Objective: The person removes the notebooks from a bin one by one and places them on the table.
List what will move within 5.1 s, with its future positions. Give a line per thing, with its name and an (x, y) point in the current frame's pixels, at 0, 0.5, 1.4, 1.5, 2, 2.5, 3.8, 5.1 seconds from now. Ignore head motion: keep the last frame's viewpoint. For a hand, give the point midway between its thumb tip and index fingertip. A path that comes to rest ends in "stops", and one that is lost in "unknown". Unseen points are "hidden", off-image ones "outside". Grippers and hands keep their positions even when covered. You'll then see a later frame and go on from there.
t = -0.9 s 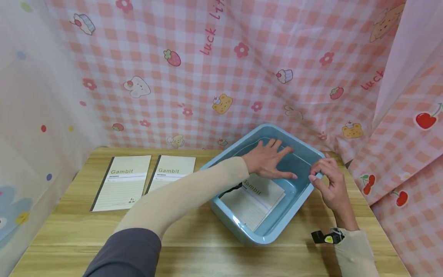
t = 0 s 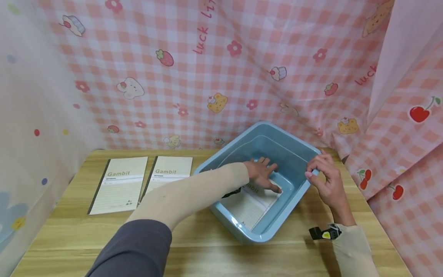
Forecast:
cream Gambit notebook: (249, 202) (249, 201) (253, 199) (253, 199) (254, 197) (255, 194) (256, 180) (241, 152)
left hand: (276, 178) (274, 179) (274, 179) (274, 178) (271, 178) (273, 175) (277, 159) (267, 117)

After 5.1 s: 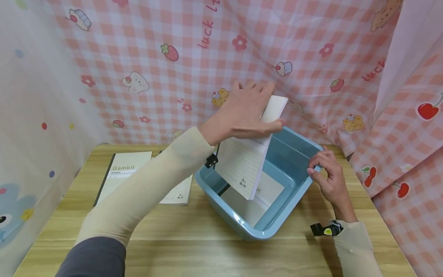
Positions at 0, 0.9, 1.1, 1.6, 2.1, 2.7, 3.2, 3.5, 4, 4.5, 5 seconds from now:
cream Gambit notebook: (248, 146) (189, 141) (176, 153) (159, 186) (157, 209) (157, 227) (159, 236) (159, 239) (156, 247) stops
left hand: (272, 113) (209, 104) (195, 115) (179, 152) (178, 177) (182, 193) (184, 200) (185, 203) (180, 191) (188, 156) (207, 142)

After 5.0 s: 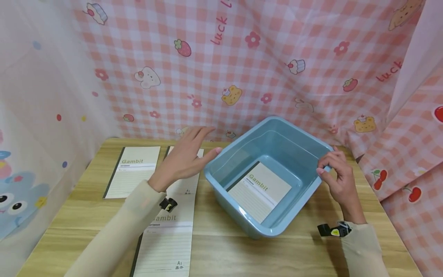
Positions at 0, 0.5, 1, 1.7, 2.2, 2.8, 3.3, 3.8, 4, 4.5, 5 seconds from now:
left hand: (217, 138) (247, 124) (284, 119) (308, 130) (298, 151) (294, 166) (286, 179) (286, 178) (287, 179) (281, 182) (284, 176)

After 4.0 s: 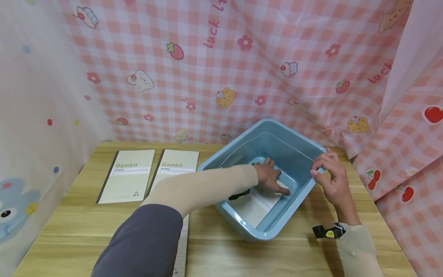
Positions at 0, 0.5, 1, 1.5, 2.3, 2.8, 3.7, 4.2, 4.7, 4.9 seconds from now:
cream Gambit notebook: (253, 198) (256, 197) (257, 196) (261, 189) (265, 170) (263, 157) (235, 131) (194, 143) (157, 166) (144, 175)
left hand: (282, 181) (277, 184) (279, 178) (283, 169) (289, 147) (291, 128) (263, 93) (219, 107) (181, 132) (169, 143)

